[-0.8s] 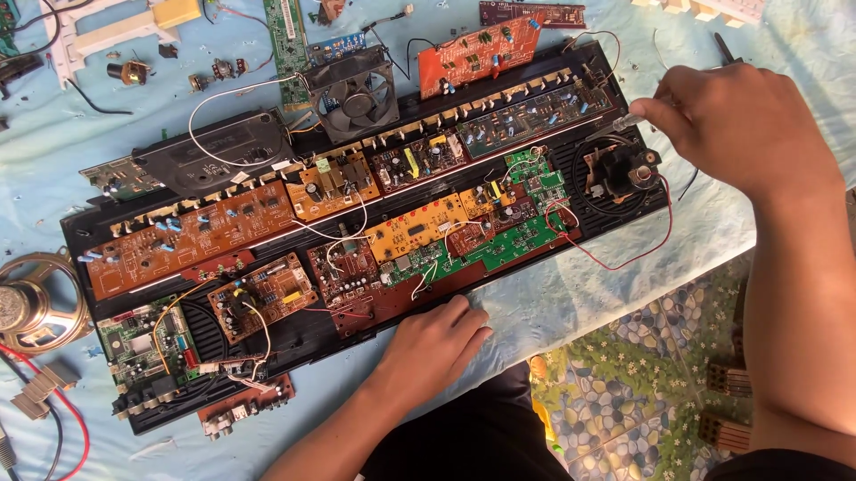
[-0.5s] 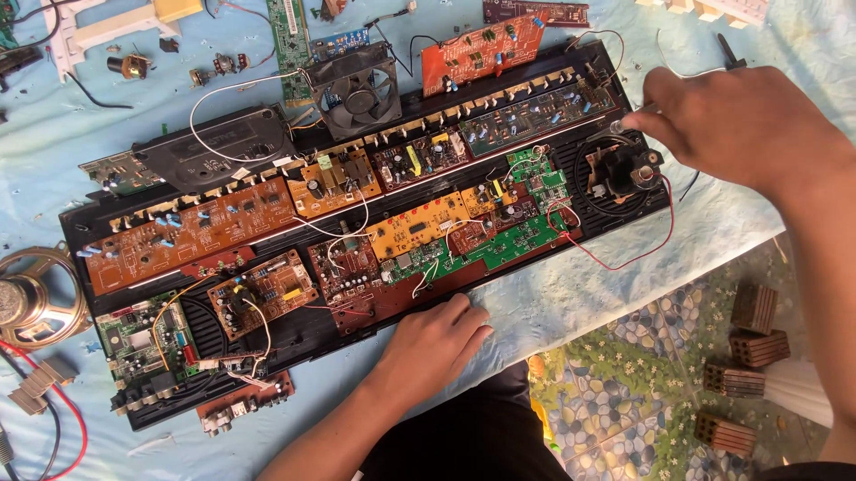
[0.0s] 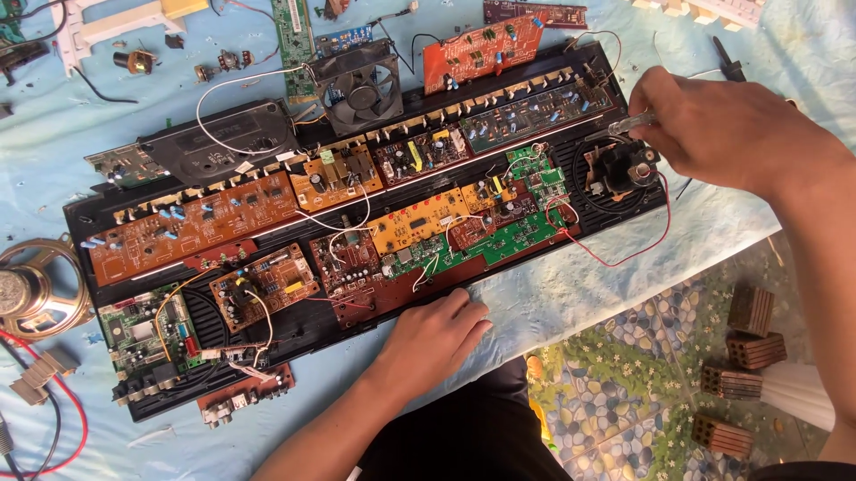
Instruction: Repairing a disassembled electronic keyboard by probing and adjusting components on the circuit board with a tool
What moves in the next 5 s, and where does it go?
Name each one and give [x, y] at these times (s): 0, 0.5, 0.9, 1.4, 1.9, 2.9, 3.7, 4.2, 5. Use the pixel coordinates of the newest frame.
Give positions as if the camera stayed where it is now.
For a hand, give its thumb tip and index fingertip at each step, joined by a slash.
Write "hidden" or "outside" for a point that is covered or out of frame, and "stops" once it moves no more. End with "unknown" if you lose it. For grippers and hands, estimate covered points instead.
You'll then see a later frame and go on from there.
right hand: [635, 126]/[656, 109] [619, 123]/[653, 104] [627, 120]/[654, 103] [639, 118]/[635, 105] [646, 124]/[657, 101] [637, 114]/[650, 99] [635, 104]/[679, 93] [632, 109]/[664, 96] [639, 103]/[648, 90]

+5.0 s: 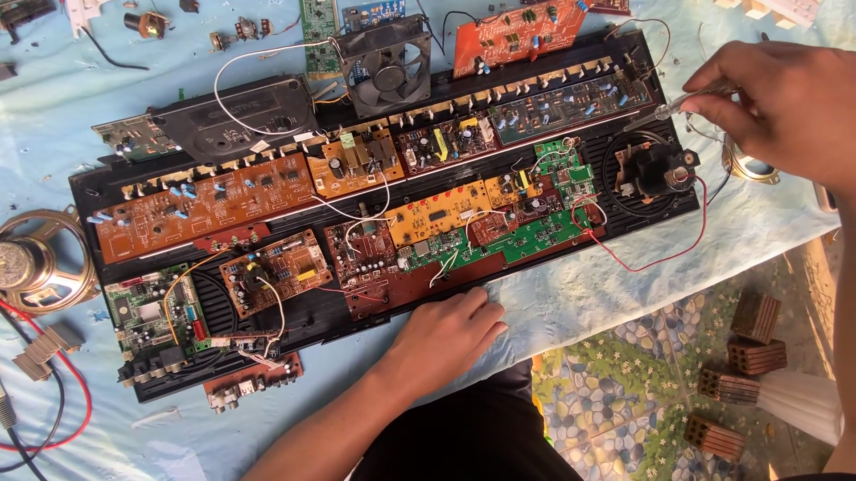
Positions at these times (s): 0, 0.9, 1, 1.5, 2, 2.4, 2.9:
small clear-handled screwdriver: [674, 106] [666, 113] [681, 103] outside [706, 165] [706, 163] hidden
right hand: [688, 101]/[698, 87] [674, 102]/[707, 90] [692, 99]/[710, 83] [836, 109]/[841, 98] [661, 197]/[697, 145] [658, 192]/[692, 143] outside/[833, 222]

